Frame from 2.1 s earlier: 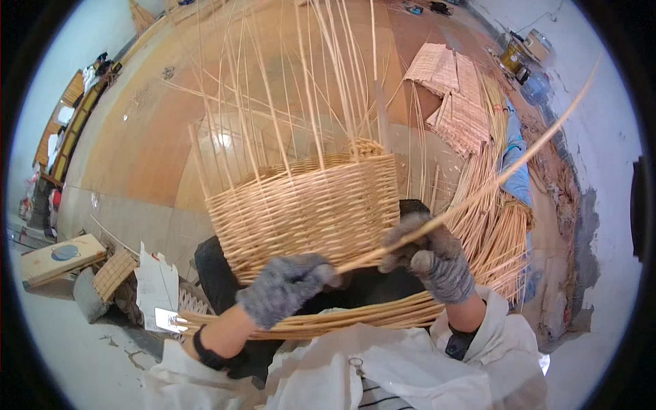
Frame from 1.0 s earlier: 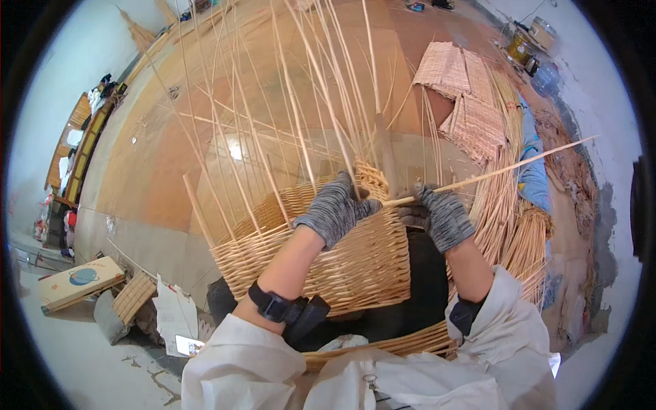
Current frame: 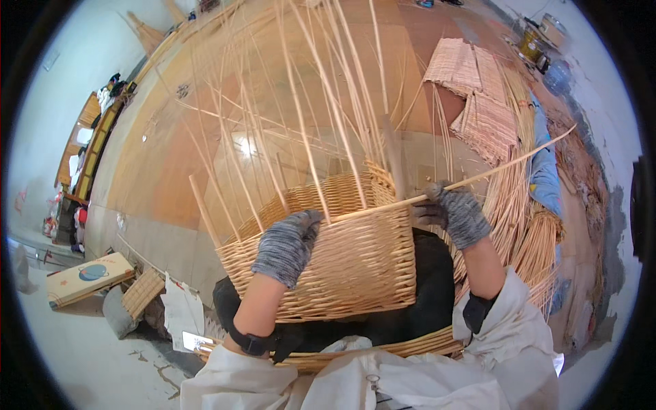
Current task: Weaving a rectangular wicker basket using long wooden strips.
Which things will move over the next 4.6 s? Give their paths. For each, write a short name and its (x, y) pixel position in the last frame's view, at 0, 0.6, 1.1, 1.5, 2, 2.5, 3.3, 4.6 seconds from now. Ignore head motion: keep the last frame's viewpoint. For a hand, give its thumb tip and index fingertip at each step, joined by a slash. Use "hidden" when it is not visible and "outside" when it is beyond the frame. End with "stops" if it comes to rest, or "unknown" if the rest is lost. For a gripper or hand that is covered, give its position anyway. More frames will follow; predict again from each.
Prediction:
long wicker strip: (425, 197) (425, 178) (419, 203) (426, 207) (438, 199) (442, 261) (372, 234) (435, 167)
left hand: (317, 230)/(319, 221) (387, 210)/(373, 211) (387, 213)/(370, 209) (411, 227)/(391, 210) (405, 222)/(390, 202) (422, 227)/(412, 216) (278, 239)/(293, 254) (333, 342)/(341, 311)
right hand: (431, 187)/(429, 191) (451, 132)/(449, 133) (453, 168)/(452, 178) (447, 180)/(438, 191) (445, 185)/(435, 198) (435, 243)/(424, 228) (397, 185)/(400, 182) (417, 228)/(424, 208)

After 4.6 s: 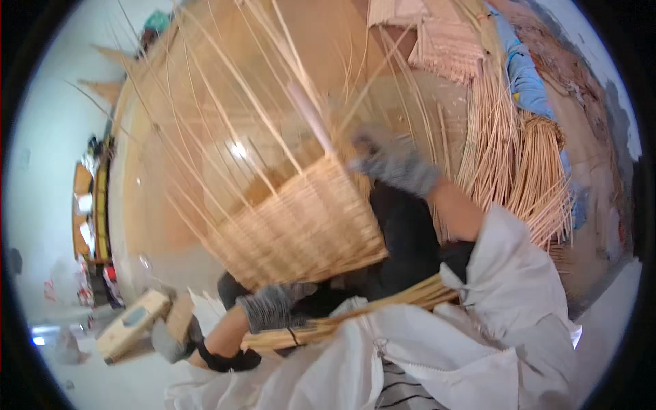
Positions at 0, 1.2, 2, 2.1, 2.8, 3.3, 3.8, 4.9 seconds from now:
long wicker strip: hidden (337, 294) (258, 201) (337, 273) (331, 286) (304, 271) hidden hidden
long wicker strip: hidden hidden hidden hidden hidden hidden (126, 222) (247, 191)
bundle of wicker strips: (343, 321) (334, 319) (268, 359) (268, 359) (268, 359) (232, 366) (272, 343) (270, 335)
left hand: (314, 306)/(317, 275) (285, 321)/(283, 308) (234, 313)/(229, 301) (281, 298)/(277, 282) (312, 308)/(309, 284) (246, 336)/(244, 327) (221, 288)/(224, 282) (266, 214)/(249, 204)
right hand: (352, 175)/(363, 152) (401, 304)/(399, 292) (371, 277)/(376, 222) (350, 294)/(338, 247) (346, 276)/(353, 269) (348, 272)/(330, 273) (336, 306)/(318, 274) (337, 155)/(333, 152)

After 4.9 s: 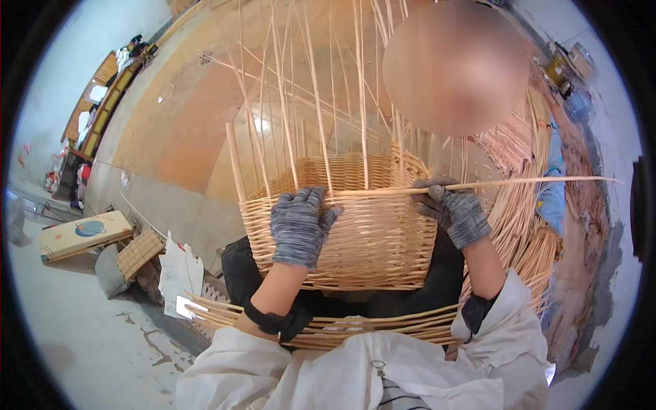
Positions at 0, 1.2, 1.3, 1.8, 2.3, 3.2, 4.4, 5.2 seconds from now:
long wicker strip: (441, 188) (516, 133) (524, 127) (469, 190) (466, 184) stops
long wicker strip: hidden hidden hidden hidden (357, 321) (378, 322) (414, 195) (454, 160)
bundle of wicker strips: (354, 328) (354, 328) (354, 328) (354, 328) (352, 350) (358, 336) stops
left hand: (338, 204)/(325, 186) (388, 170)/(370, 182) (393, 179)/(371, 185) (408, 185)/(376, 186) (310, 322)/(308, 310) (263, 321)/(271, 306) (317, 217)/(290, 192) (364, 201)/(351, 195)
right hand: (434, 188)/(428, 183) (449, 48)/(451, 54) (503, 122)/(497, 133) (499, 164)/(487, 167) (422, 320)/(416, 313) (433, 322)/(439, 310) (431, 185)/(420, 187) (461, 153)/(469, 149)

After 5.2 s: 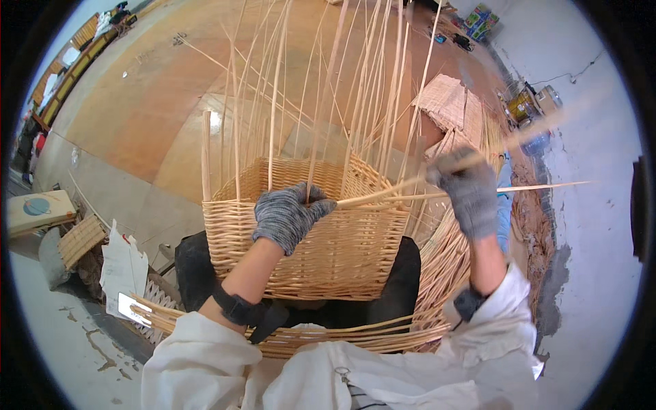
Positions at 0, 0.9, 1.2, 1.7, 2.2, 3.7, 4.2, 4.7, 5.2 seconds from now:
long wicker strip: (430, 196) (430, 196) (430, 196) (430, 196) (430, 196) (430, 196) (430, 196) (446, 217) (430, 187)
long wicker strip: (425, 177) (350, 120) (391, 70) (414, 172) (435, 224) (433, 157) (429, 177) (416, 212) (414, 180)
bundle of wicker strips: (333, 340) (333, 340) (333, 340) (333, 340) (333, 340) (333, 340) (333, 340) (333, 340) (403, 332)
left hand: (330, 207)/(316, 200) (325, 182)/(307, 191) (318, 180)/(300, 196) (341, 201)/(307, 196) (346, 193)/(312, 193) (393, 194)/(375, 196) (390, 191)/(369, 194) (385, 233)/(376, 198) (370, 311)/(368, 285)
right hand: (434, 172)/(442, 170) (335, 68)/(360, 29) (424, 23)/(410, 19) (442, 150)/(439, 156) (449, 221)/(442, 220) (475, 86)/(467, 88) (462, 154)/(466, 166) (415, 230)/(425, 210) (440, 354)/(442, 353)

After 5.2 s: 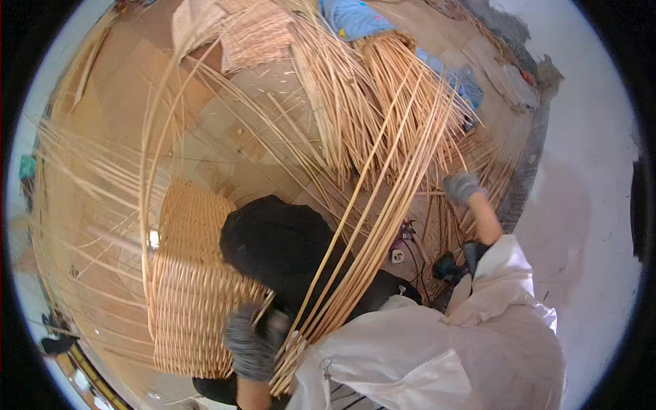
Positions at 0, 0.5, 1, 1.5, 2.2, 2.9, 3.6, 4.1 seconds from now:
bundle of wicker strips: (354, 266) (367, 288) (358, 280) (334, 298) (284, 378) (284, 378) (284, 378) (294, 356)
blue and white tape measure: hidden hidden hidden (447, 199) (220, 377) (230, 376) (337, 129) hidden
left hand: (280, 317)/(254, 302) (343, 336)/(320, 330) (347, 325)/(321, 317) (335, 321)/(314, 300) (97, 358)/(95, 346) (103, 333)/(104, 326) (234, 405)/(227, 402) (251, 404)/(245, 400)
right hand: (447, 188)/(449, 183) (392, 230)/(393, 226) (403, 230)/(401, 225) (406, 228)/(390, 218) (206, 362)/(210, 355) (209, 358)/(215, 360) (316, 115)/(322, 124) (265, 152)/(268, 146)

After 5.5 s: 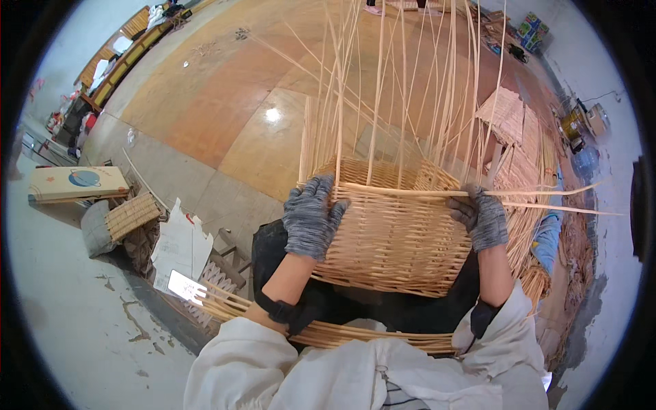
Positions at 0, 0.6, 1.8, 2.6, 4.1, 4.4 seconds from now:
long wicker strip: (451, 193) (456, 190) (426, 126) (489, 173) (498, 165) (501, 182)
left hand: (346, 203)/(330, 178) (368, 184)/(350, 167) (386, 175)/(368, 189) (403, 193)/(375, 187) (413, 126)/(416, 144) (409, 137)/(408, 135)
right hand: (473, 186)/(466, 187) (460, 179)/(450, 184) (417, 102)/(420, 70) (513, 154)/(505, 161) (494, 162)/(488, 162) (494, 172)/(490, 177)

